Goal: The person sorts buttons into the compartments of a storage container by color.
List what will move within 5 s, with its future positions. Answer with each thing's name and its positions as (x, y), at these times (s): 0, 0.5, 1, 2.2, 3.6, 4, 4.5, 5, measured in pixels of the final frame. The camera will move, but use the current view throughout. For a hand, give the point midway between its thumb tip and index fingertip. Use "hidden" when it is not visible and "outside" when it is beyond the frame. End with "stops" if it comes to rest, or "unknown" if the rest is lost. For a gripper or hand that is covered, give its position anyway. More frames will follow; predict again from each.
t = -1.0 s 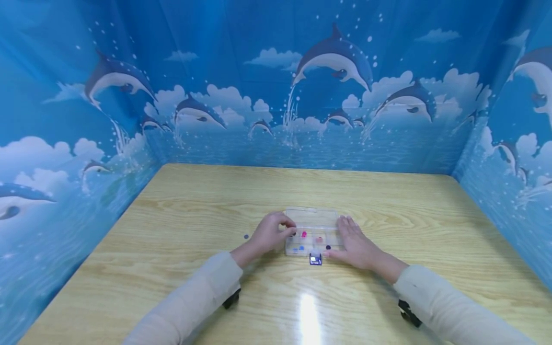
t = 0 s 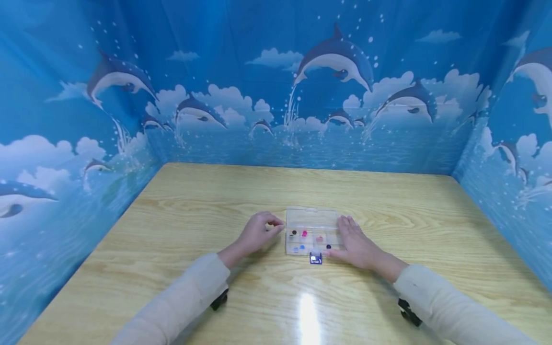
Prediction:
left hand: (282, 227) (273, 224) (264, 224) (254, 237) (251, 241) (252, 240) (252, 238) (257, 237)

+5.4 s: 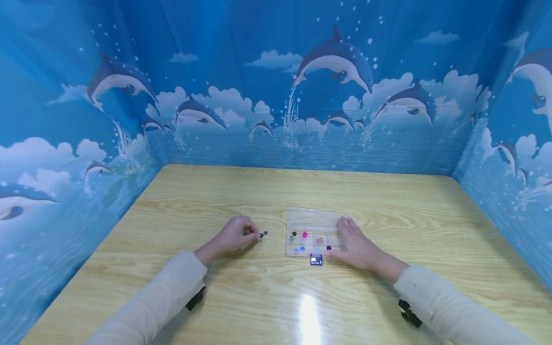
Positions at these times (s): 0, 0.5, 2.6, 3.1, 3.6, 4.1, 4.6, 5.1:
dark navy button: (261, 236) (263, 236) (282, 234) (289, 233) (297, 234) (302, 236) (311, 235) (321, 237)
left hand: (258, 238) (260, 237) (279, 236) (286, 235) (293, 236) (299, 237) (308, 237) (317, 240)

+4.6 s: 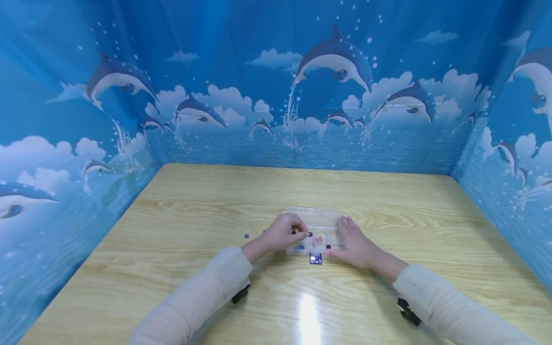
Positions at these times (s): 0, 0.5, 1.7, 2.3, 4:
dark navy button: (310, 234) (320, 236) (329, 243) stops
left hand: (307, 236) (317, 239) (326, 244) (326, 245) (307, 236)

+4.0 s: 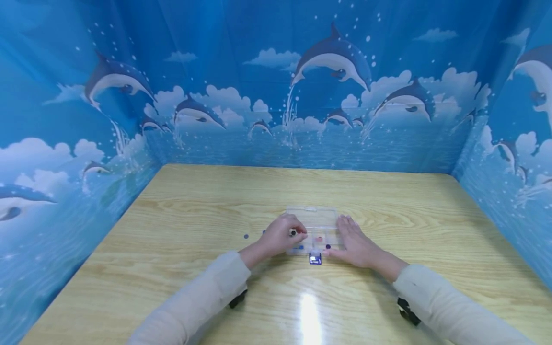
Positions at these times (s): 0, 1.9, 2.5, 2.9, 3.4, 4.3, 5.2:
left hand: (306, 236) (278, 232) (273, 234) (269, 234) (265, 232) stops

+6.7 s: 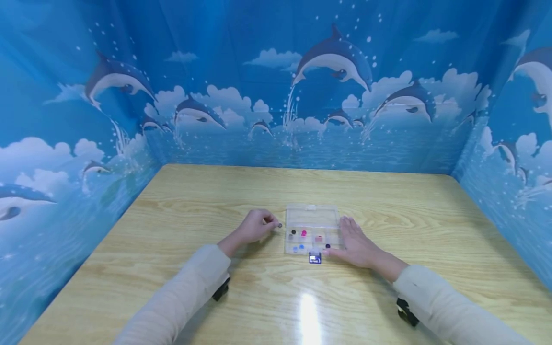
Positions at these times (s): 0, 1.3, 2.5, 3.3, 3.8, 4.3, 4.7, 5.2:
gray button: (279, 225) (308, 222) (327, 227) (335, 232) (336, 234) stops
left hand: (277, 225) (306, 222) (325, 228) (332, 233) (334, 235) (334, 234) (329, 232) (317, 230)

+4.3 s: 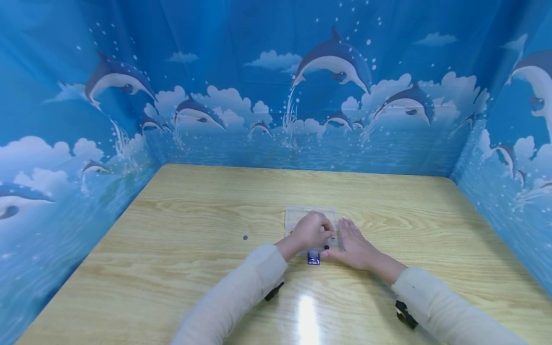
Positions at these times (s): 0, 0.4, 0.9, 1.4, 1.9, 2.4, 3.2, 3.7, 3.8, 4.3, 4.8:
left hand: (333, 235) (328, 234) (316, 231) (309, 230) (297, 228) (287, 228) (273, 226) (264, 228) (261, 228) (251, 230) (245, 234)

